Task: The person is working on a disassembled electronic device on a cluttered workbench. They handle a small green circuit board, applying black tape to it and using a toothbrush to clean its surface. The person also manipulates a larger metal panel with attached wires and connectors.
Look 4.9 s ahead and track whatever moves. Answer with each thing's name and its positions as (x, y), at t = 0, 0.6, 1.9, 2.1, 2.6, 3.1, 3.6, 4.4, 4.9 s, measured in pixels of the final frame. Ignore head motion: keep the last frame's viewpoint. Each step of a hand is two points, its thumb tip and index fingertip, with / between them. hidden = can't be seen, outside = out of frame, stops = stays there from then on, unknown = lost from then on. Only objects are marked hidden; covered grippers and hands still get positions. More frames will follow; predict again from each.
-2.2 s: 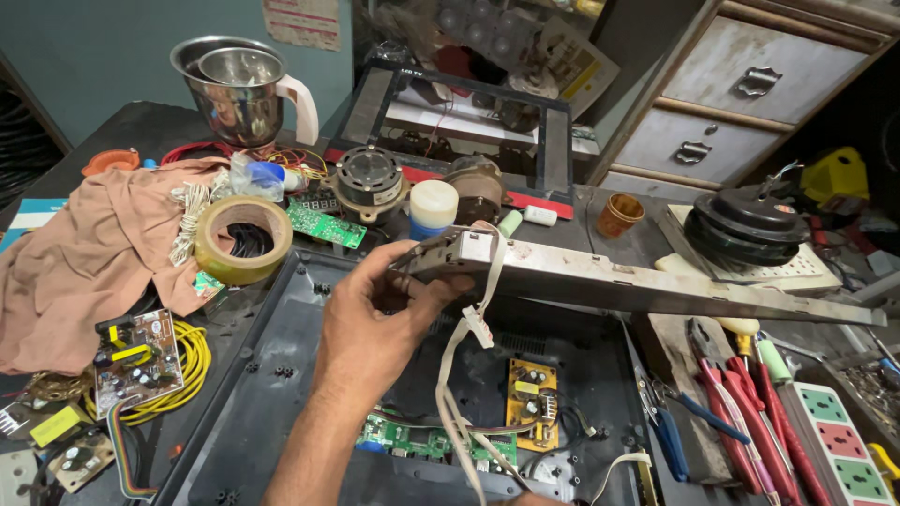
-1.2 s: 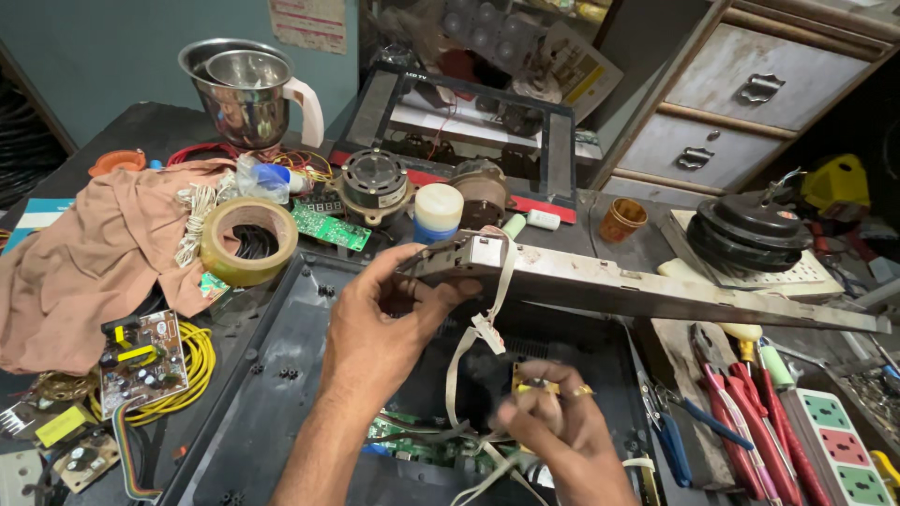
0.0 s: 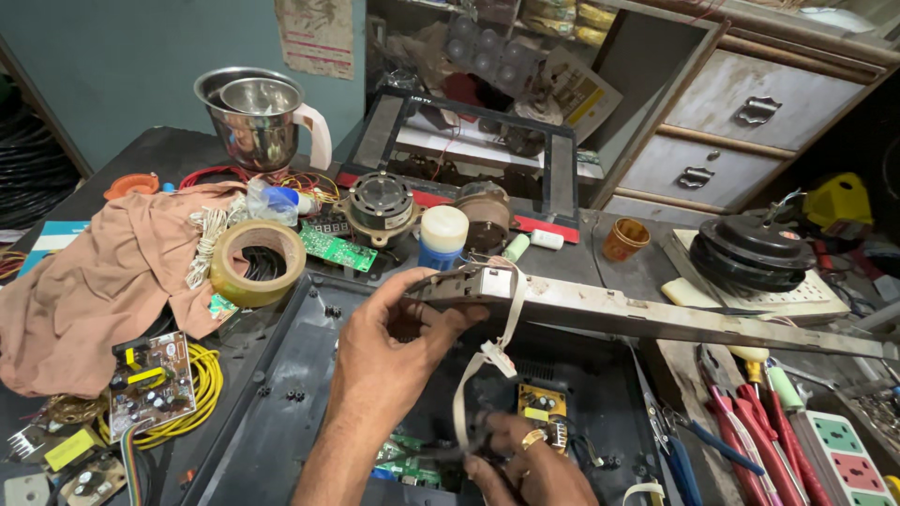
large flat metal display panel: (640, 315) (635, 316) (632, 315) (630, 314) (621, 311) (640, 312) (642, 308) (622, 305) (616, 306)
white ribbon cable with connector: (460, 408) (481, 411) (473, 399) (473, 398) (470, 388) (473, 390) (476, 385) stops
right hand: (475, 461)/(487, 426) (488, 468)/(496, 467) (573, 389)/(549, 376) (615, 389)/(590, 375) (683, 488)/(654, 457) (659, 505)/(655, 481) (672, 492)/(662, 485) (632, 487)/(659, 475) (666, 493)/(672, 468)

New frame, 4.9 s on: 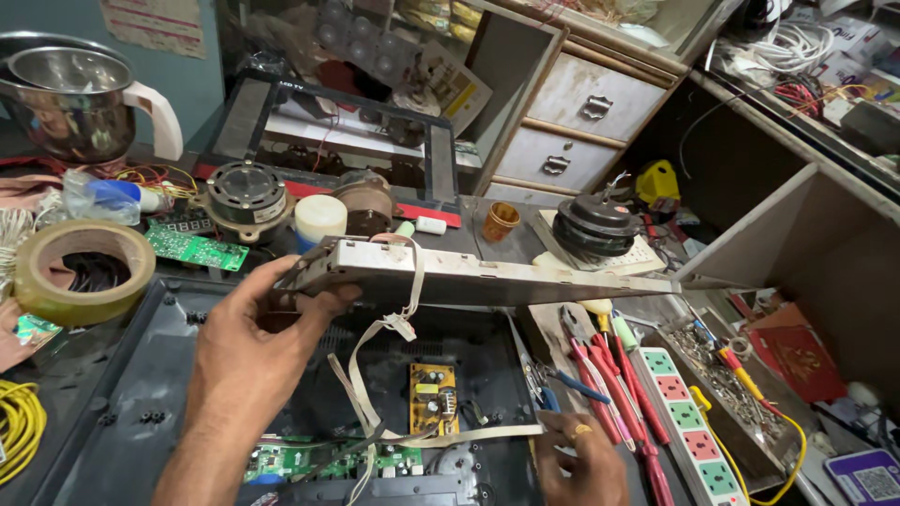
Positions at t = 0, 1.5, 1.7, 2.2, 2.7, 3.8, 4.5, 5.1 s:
large flat metal display panel: (478, 278) (492, 277) (483, 276) (487, 271) (485, 272) (488, 274) (472, 266) (465, 316)
white ribbon cable with connector: (354, 368) (355, 374) (346, 364) (386, 338) (388, 366) (488, 328) (504, 257) (463, 355)
left hand: (340, 297)/(310, 270) (339, 291)/(305, 268) (331, 293)/(305, 266) (335, 290)/(305, 263) (342, 290)/(302, 264) (325, 297)/(303, 270) (318, 282)/(293, 274) (293, 331)/(284, 275)
right hand: (541, 440)/(545, 417) (394, 441)/(400, 410) (363, 425)/(366, 407) (375, 364)/(367, 387) (413, 336)/(402, 335) (455, 414)/(449, 410) (593, 309)/(570, 303) (638, 310)/(582, 308)

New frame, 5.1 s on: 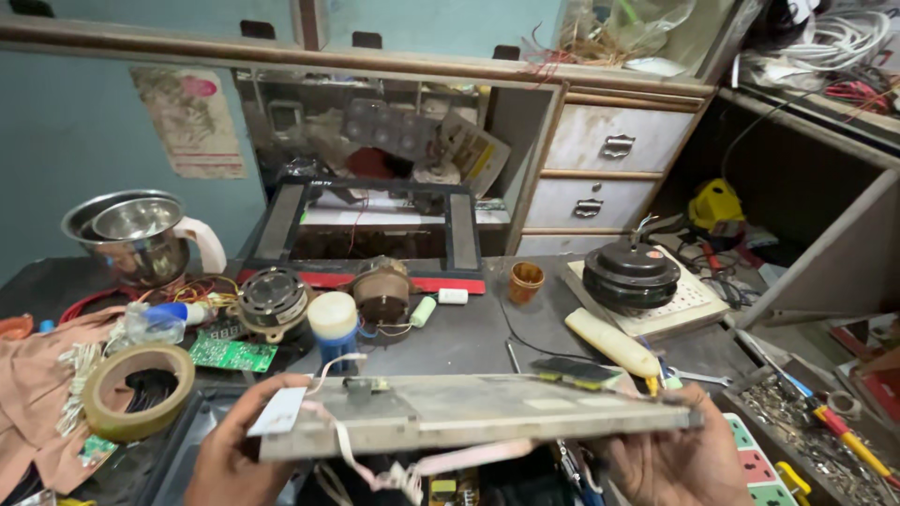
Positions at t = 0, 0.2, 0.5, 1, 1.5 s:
large flat metal display panel: (478, 410) (482, 421) (484, 404) (479, 392) (397, 404)
white ribbon cable with connector: (478, 455) (492, 485) hidden hidden hidden
left hand: (311, 440)/(302, 383) (284, 436)/(299, 378) (248, 480)/(272, 376) (225, 412)/(277, 396) (187, 439)/(216, 408)
right hand: (674, 390)/(609, 389) (681, 410)/(628, 399) (709, 410)/(660, 401) (631, 397)/(604, 395) (602, 393)/(587, 389)

